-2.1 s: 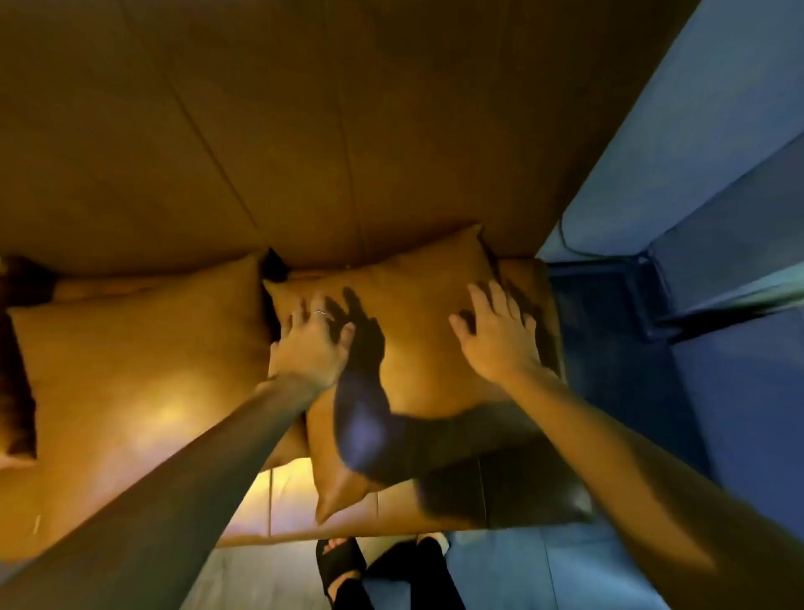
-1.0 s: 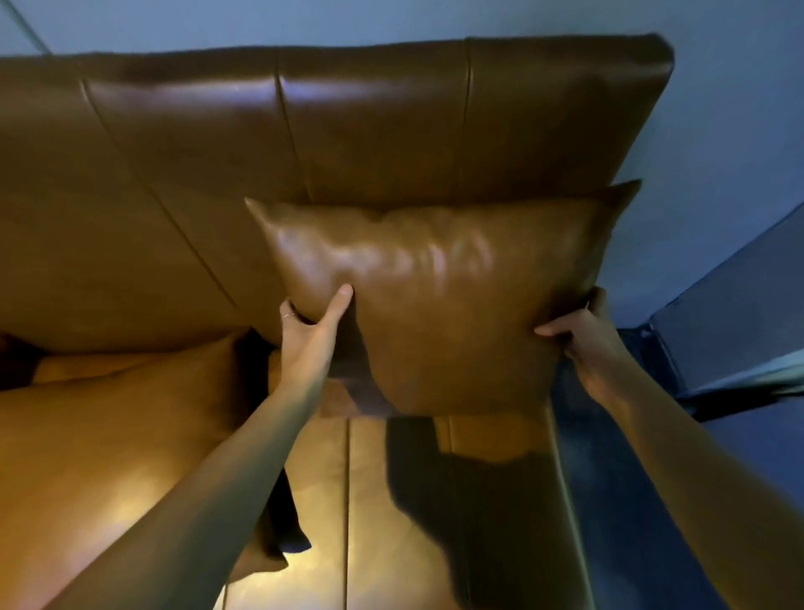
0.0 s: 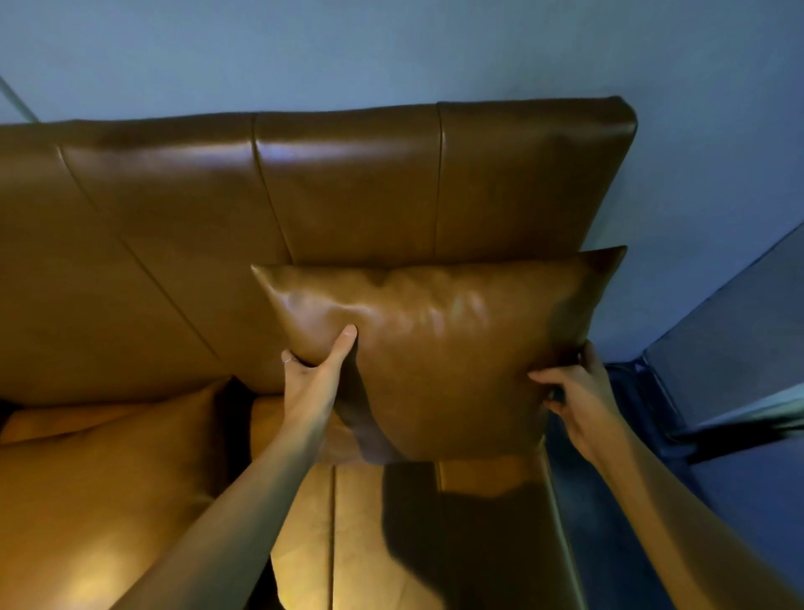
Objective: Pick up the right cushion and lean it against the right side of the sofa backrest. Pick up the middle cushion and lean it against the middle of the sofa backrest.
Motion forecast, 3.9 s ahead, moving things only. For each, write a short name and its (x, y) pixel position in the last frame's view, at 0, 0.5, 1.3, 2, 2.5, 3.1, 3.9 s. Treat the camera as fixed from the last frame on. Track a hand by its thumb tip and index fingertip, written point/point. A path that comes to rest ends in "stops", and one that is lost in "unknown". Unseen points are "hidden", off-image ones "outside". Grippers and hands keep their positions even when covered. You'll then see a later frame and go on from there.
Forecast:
brown leather cushion: (440, 358) (420, 366) (290, 387) stops
brown leather cushion: (100, 522) (100, 522) (59, 575) (27, 517) (31, 403) (45, 392) (53, 394)
left hand: (354, 322)/(302, 333) (328, 345)/(300, 343) outside outside outside outside outside
right hand: (528, 375)/(553, 332) (492, 378)/(497, 385) (113, 497)/(195, 462) (114, 453)/(189, 433) (103, 400)/(193, 349) (121, 373)/(207, 338) (120, 378)/(190, 369)

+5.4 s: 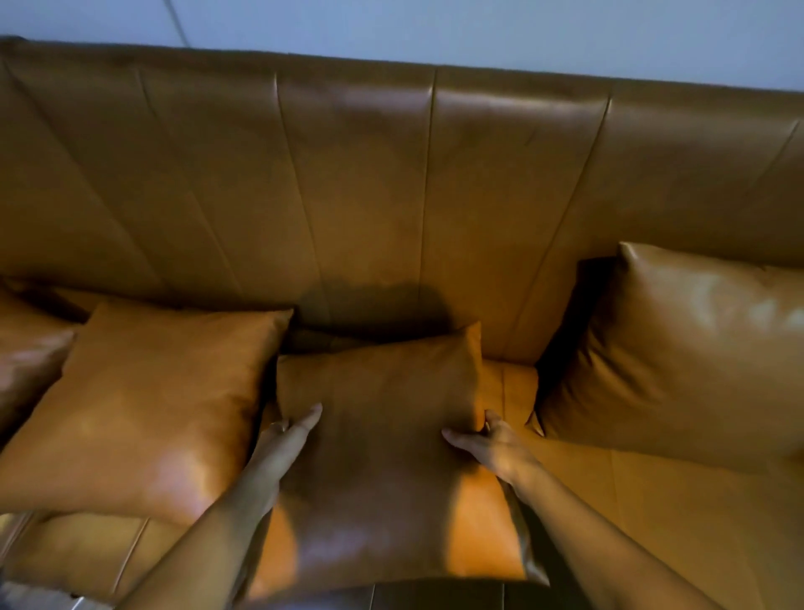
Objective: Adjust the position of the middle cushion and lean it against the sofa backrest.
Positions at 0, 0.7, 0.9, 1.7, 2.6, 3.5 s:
brown leather cushion: (383, 459) (404, 440) (404, 431) (400, 298) (394, 308) (345, 306)
brown leather cushion: (151, 409) (151, 409) (151, 409) (151, 409) (151, 409) (179, 408)
left hand: (325, 397)/(309, 410) (342, 371)/(306, 391) (340, 364)/(311, 385) (341, 257)/(292, 277) (322, 278)/(299, 284) (95, 348)/(78, 361)
right hand: (449, 437)/(470, 418) (446, 384)/(468, 378) (444, 375)/(467, 361) (458, 317)/(501, 290) (433, 301)/(462, 295) (188, 361)/(248, 367)

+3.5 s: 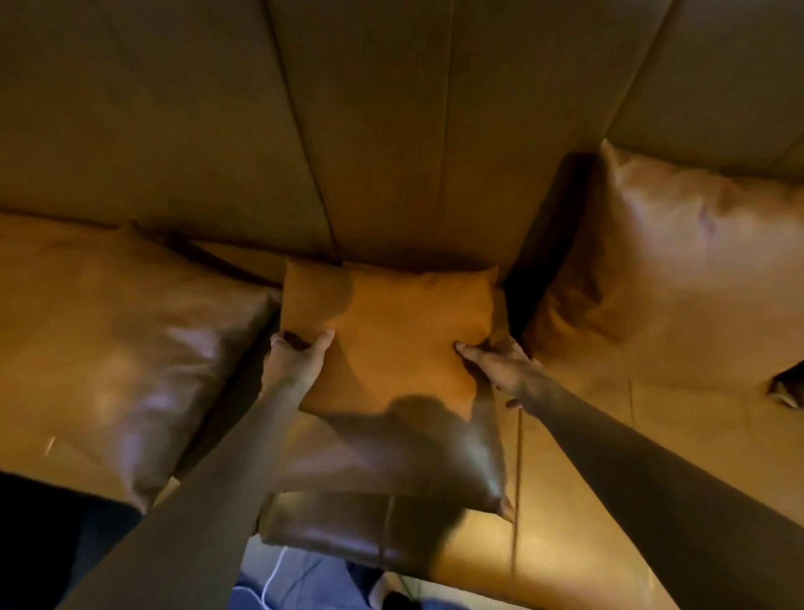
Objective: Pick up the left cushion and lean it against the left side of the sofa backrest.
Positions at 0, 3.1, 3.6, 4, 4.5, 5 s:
brown leather cushion: (389, 377) (381, 229) stops
brown leather cushion: (107, 346) (84, 335) outside outside (45, 171) (46, 158)
left hand: (331, 321)/(294, 332) outside outside outside (24, 145)/(1, 144) (26, 147)/outside
right hand: (455, 337)/(488, 338) (136, 279)/(198, 259) (113, 265)/(164, 221) (124, 219)/(199, 199) (136, 199)/(197, 171) (138, 191)/(209, 158)

